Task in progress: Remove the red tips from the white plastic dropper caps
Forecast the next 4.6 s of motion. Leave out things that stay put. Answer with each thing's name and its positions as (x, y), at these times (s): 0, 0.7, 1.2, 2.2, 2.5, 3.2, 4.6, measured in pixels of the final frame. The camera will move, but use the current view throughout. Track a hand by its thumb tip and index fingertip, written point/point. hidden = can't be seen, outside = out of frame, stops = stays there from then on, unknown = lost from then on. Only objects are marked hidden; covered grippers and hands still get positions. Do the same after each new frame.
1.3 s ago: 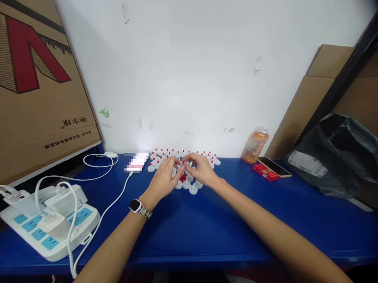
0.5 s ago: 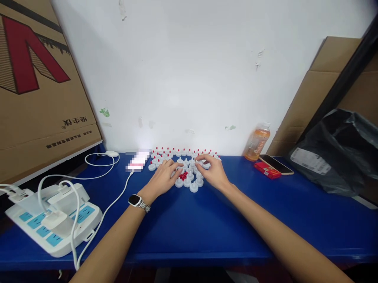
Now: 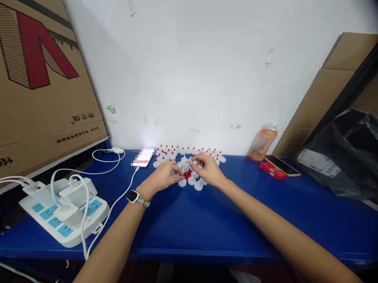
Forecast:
white plastic dropper cap: hidden hidden hidden (172, 154) (184, 155) (202, 155) hidden
small red tip: hidden hidden hidden (171, 150) (182, 152) hidden hidden
left hand: (185, 177)/(183, 179) (181, 176)/(180, 177) (168, 158)/(166, 164) (168, 161)/(166, 167) (182, 158)/(181, 160) (189, 156)/(187, 164) (154, 158)/(154, 161)
right hand: (191, 164)/(190, 164) (191, 180)/(187, 178) (192, 165)/(189, 167) (172, 152)/(172, 152) (183, 155)/(181, 152) (204, 156)/(202, 153) (164, 160)/(165, 160)

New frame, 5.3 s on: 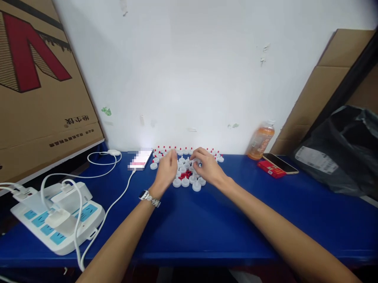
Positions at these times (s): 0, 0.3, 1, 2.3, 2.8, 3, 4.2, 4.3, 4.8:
white plastic dropper cap: (193, 162) (197, 158) (186, 156) hidden hidden hidden hidden hidden hidden
white plastic dropper cap: hidden hidden hidden (196, 165) (195, 153) (192, 152) hidden hidden hidden
white plastic dropper cap: hidden hidden hidden hidden hidden hidden (186, 149) (185, 155) (197, 166)
left hand: (175, 152)/(177, 162) (187, 168)/(188, 169) (166, 158)/(167, 165) (179, 157)/(180, 166) (183, 164)/(184, 169) (178, 166)/(180, 171) (175, 161)/(177, 164) (181, 162)/(181, 161) (183, 154)/(184, 164)
right hand: (196, 163)/(189, 162) (197, 157)/(197, 156) (185, 155)/(186, 156) (199, 166)/(195, 163) (195, 151)/(194, 150) (192, 151)/(190, 151) (183, 146)/(181, 146) (185, 154)/(181, 153) (199, 165)/(195, 162)

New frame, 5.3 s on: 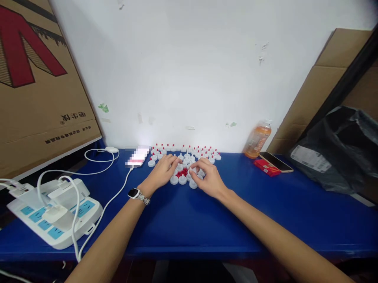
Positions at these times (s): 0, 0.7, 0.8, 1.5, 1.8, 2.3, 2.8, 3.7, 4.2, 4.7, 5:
white plastic dropper cap: (193, 172) (189, 186) stops
white plastic dropper cap: hidden hidden hidden hidden (183, 149) (190, 164) (199, 157) (182, 154) hidden hidden hidden
white plastic dropper cap: hidden hidden hidden hidden hidden hidden hidden hidden hidden (182, 160) (189, 166)
left hand: (179, 160)/(182, 166) (168, 156)/(170, 163) (168, 156)/(170, 163) (172, 159)/(172, 168) (173, 160)/(173, 169) (187, 163)/(186, 166) (181, 159)/(179, 165) (169, 157)/(172, 162) (163, 156)/(167, 162) (177, 160)/(177, 161) (185, 165)/(185, 170)
right hand: (191, 171)/(190, 172) (188, 185)/(189, 183) (187, 180)/(188, 175) (183, 147)/(185, 146) (183, 144)/(185, 145) (187, 167)/(187, 165) (201, 158)/(198, 155) (180, 152)/(182, 153) (174, 146)/(175, 144) (180, 160)/(177, 159) (187, 168)/(183, 164)

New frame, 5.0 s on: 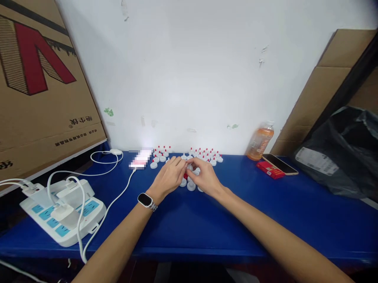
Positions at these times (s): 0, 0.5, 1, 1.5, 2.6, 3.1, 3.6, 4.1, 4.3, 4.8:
white plastic dropper cap: (190, 167) (198, 160) (185, 191) (188, 188) (188, 188) (188, 188) hidden hidden hidden hidden
white plastic dropper cap: hidden hidden hidden (172, 154) (191, 162) (197, 162) (182, 184) hidden hidden hidden
white plastic dropper cap: hidden hidden hidden hidden hidden hidden hidden (162, 158) (162, 158) (188, 160)
left hand: (186, 166)/(186, 171) (186, 166)/(185, 170) (167, 160)/(170, 164) (155, 158)/(158, 163) (179, 155)/(179, 166) (181, 164)/(182, 164) (153, 160)/(154, 161) (150, 159)/(152, 159) (150, 158)/(152, 158) (186, 156)/(183, 160)
right hand: (188, 169)/(184, 166) (200, 159)/(197, 157) (186, 189)/(186, 192) (170, 153)/(172, 153) (194, 163)/(188, 160) (196, 161)/(194, 160) (180, 187)/(181, 184) (160, 159)/(162, 157) (161, 156)/(162, 156) (185, 161)/(185, 158)

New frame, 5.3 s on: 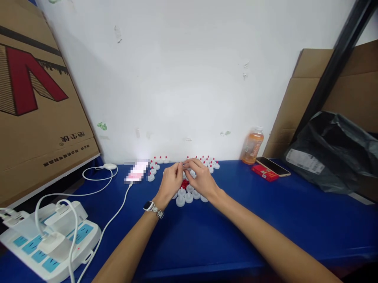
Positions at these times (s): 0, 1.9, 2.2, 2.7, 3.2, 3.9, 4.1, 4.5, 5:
white plastic dropper cap: hidden hidden hidden (170, 163) (188, 171) (189, 159) (181, 160) (175, 169) hidden
left hand: (184, 164)/(183, 175) (163, 174)/(165, 182) (164, 175)/(166, 183) (161, 171)/(163, 170) (184, 170)/(185, 178) (180, 173)/(183, 174) (170, 173)/(173, 177) (157, 176)/(159, 180) (142, 184)/(144, 183)
right hand: (187, 171)/(182, 171) (167, 162)/(168, 158) (166, 161)/(168, 158) (169, 162)/(166, 161) (189, 174)/(182, 169) (190, 157)/(189, 157) (181, 157)/(179, 159) (175, 165)/(174, 166) (149, 178)/(153, 175)

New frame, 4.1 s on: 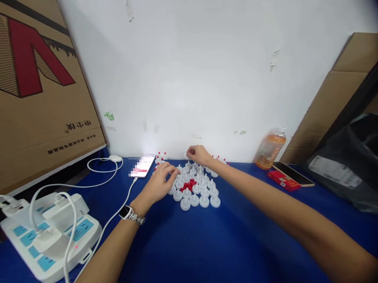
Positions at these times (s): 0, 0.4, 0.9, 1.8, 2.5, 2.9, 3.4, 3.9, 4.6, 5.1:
white plastic dropper cap: (189, 156) (182, 166) hidden hidden hidden hidden hidden hidden hidden hidden
white plastic dropper cap: hidden hidden (156, 175) (200, 173) (189, 158) (185, 161) hidden hidden hidden hidden
white plastic dropper cap: hidden hidden hidden hidden hidden hidden (157, 167) (196, 178) (214, 163) (192, 158)
left hand: (178, 171)/(180, 175) (163, 173)/(165, 177) (146, 180)/(149, 179) (193, 165)/(192, 176) (173, 171)/(173, 177) (160, 182)/(158, 189) (156, 179)/(155, 185) (193, 175)/(190, 181) (196, 175)/(193, 177) (181, 175)/(181, 180)
right hand: (189, 154)/(187, 155) (182, 162)/(181, 162) (154, 174)/(158, 171) (204, 174)/(200, 171) (189, 154)/(187, 155) (183, 158)/(184, 157) (157, 165)/(157, 164) (194, 179)/(192, 177) (214, 160)/(211, 158) (193, 158)/(191, 157)

